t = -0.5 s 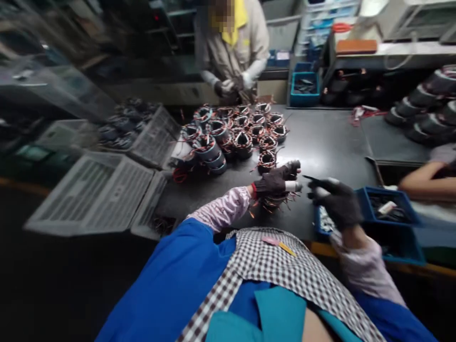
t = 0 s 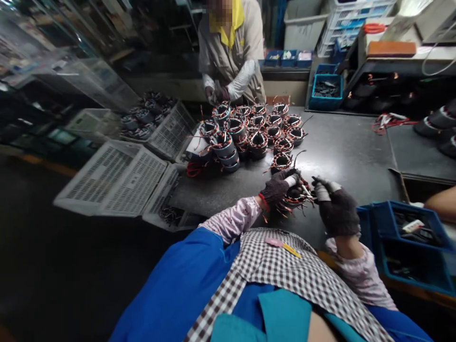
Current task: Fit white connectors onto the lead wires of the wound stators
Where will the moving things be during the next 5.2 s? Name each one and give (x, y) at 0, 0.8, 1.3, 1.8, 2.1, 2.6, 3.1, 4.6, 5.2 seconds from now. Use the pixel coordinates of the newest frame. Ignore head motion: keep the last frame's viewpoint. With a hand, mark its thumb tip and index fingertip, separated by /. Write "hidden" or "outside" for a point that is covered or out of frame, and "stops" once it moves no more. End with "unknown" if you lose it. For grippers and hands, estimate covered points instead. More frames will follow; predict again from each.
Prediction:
left hand: (306, 174)/(303, 176) (308, 189)/(304, 185) (306, 190)/(302, 185) (307, 191)/(302, 187) (307, 191)/(302, 186) (312, 192)/(304, 187) (308, 187)/(304, 181) (305, 183)/(301, 178) (305, 184)/(299, 176)
right hand: (315, 185)/(310, 180) (317, 202)/(313, 203) (319, 205)/(317, 205) (316, 201)/(314, 204) (319, 205)/(317, 205) (324, 198)/(325, 191) (315, 207)/(312, 204) (327, 206)/(325, 203) (298, 205)/(295, 206)

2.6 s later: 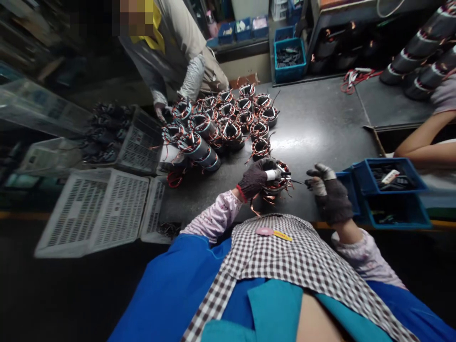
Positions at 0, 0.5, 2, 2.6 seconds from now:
left hand: (288, 173)/(281, 169) (284, 168)/(280, 163) (281, 165)/(276, 160) (281, 165)/(275, 158)
right hand: (303, 175)/(304, 166) (299, 183)/(297, 180) (308, 181)/(306, 178) (285, 185)/(283, 187)

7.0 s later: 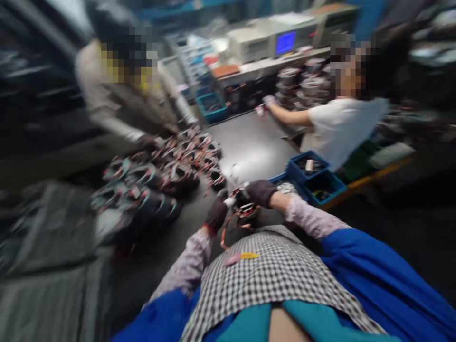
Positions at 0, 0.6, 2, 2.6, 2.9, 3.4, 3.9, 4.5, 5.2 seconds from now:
wound stator with orange lead: hidden hidden hidden hidden hidden hidden (209, 213) (210, 199) (210, 199)
left hand: (237, 197)/(232, 190) (239, 212)/(240, 210) (224, 204)/(222, 194) (245, 207)/(241, 190) (249, 219)/(250, 207) (252, 211)/(249, 201) (219, 219)/(215, 208) (251, 216)/(249, 209) (244, 215)/(243, 206)
right hand: (247, 198)/(248, 198) (230, 191)/(236, 192) (238, 194)/(235, 192) (269, 182)/(270, 173) (287, 185)/(285, 182) (233, 178)/(234, 182) (279, 197)/(275, 196) (243, 197)/(241, 194) (239, 199)/(242, 198)

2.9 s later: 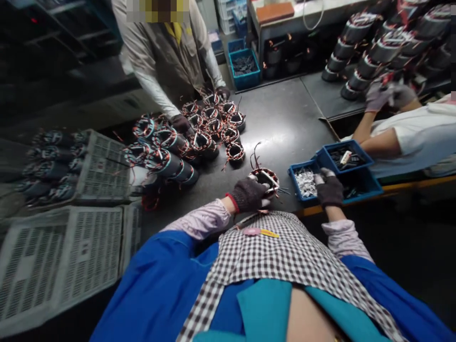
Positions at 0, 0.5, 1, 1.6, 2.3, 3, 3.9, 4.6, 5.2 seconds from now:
wound stator with lead wires: (265, 184) (260, 184) (264, 192) (262, 186) (260, 190) (260, 189) (258, 194) (263, 189) (262, 190)
wound stator with orange lead: hidden hidden (225, 188) (228, 176) stops
left hand: (268, 206)/(270, 194) (272, 199)/(270, 188) (234, 196)/(231, 185) (269, 203)/(267, 194) (261, 200)/(262, 191) (264, 199)/(263, 194) (253, 192)/(257, 194) (266, 190)/(263, 178) unknown
right hand: (316, 179)/(314, 176) (259, 160)/(257, 164) (305, 191)/(299, 188) (264, 182)/(262, 177) (259, 183)/(263, 182) (260, 182)/(262, 181) (259, 182)/(256, 181) (290, 172)/(290, 167) (275, 186)/(276, 189)

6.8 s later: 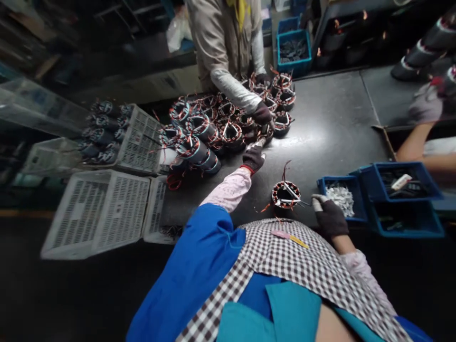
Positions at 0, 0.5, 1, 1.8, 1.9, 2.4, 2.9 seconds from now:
wound stator with orange lead: (261, 136) (263, 123) stops
left hand: (262, 155)/(262, 142) (286, 209)/(284, 199) (270, 198)/(278, 194) (271, 198)/(281, 200) (272, 198)/(282, 200) (281, 202)/(282, 200) (280, 198)/(284, 195)
right hand: (314, 200)/(308, 197) (291, 190)/(292, 188) (278, 187)/(279, 184) (282, 191)/(285, 188) (283, 192)/(285, 190) (295, 185)/(297, 178) (286, 194)/(287, 182)

